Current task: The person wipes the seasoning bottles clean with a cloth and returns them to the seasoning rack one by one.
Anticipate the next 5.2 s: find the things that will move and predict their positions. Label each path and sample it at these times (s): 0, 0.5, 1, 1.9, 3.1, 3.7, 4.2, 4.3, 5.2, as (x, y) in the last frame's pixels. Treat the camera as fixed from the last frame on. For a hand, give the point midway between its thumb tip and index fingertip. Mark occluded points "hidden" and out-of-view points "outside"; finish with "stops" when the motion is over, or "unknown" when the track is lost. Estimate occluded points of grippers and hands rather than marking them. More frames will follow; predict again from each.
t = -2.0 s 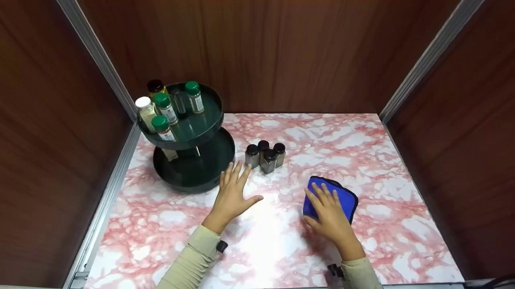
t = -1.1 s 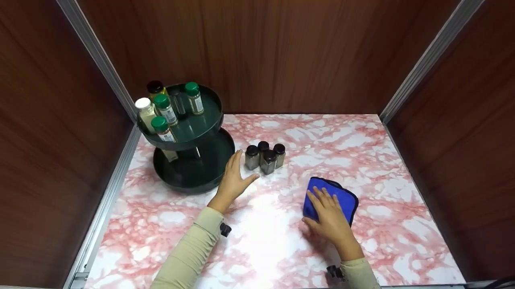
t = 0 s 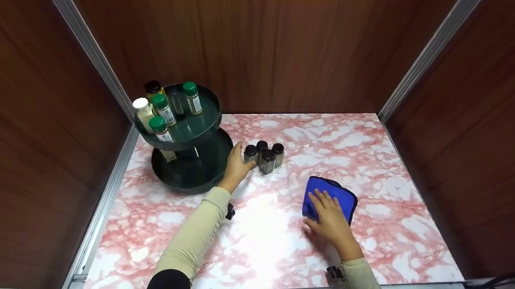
black-capped glass seasoning bottle: (251, 156) (251, 156) (252, 155) (251, 155) (248, 159) (254, 173) (265, 184) (268, 186) (272, 189)
blue cloth with black trim: (330, 199) (330, 199) (330, 199) (330, 199) (331, 194) (326, 191) (328, 193) (328, 193) (322, 185)
left hand: (252, 149) (254, 149) (256, 151) (256, 153) (254, 159) (260, 173) (272, 184) (274, 185) (279, 189)
right hand: (310, 204) (314, 207) (318, 208) (320, 206) (328, 197) (336, 190) (338, 185) (338, 184) (334, 178)

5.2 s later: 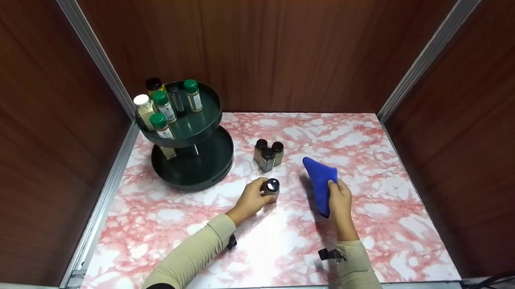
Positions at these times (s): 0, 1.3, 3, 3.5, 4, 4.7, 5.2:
blue cloth with black trim: (321, 183) (283, 185) (271, 184) (273, 178) (273, 185) (285, 186) (288, 184)
right hand: (333, 177) (286, 178) (280, 190) (271, 183) (281, 187) (293, 179) (298, 175)

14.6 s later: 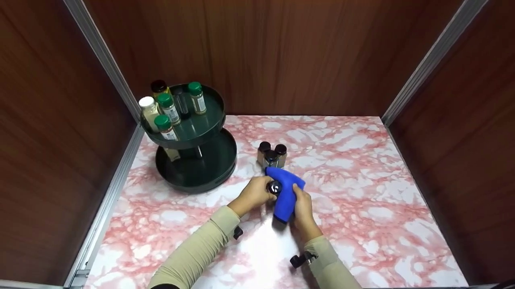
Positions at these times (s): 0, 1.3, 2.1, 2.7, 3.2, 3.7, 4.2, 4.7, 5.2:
right hand: (294, 182) (302, 180) (303, 175) (295, 181) (297, 178) (299, 172) (297, 177) stops

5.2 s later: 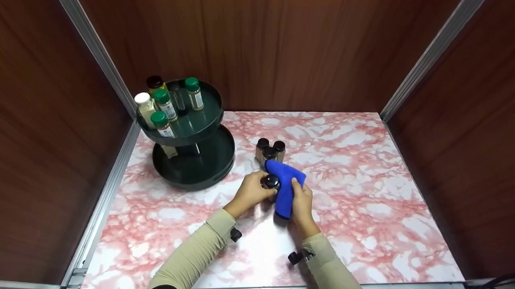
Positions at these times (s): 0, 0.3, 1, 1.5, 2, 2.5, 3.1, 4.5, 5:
black-capped glass seasoning bottle: (270, 183) (269, 177) (271, 175) (270, 176) (270, 175) (268, 174) (273, 174) (254, 168) (235, 162)
left hand: (278, 183) (278, 177) (279, 173) (277, 173) (276, 172) (273, 170) (278, 170) (259, 163) (241, 157)

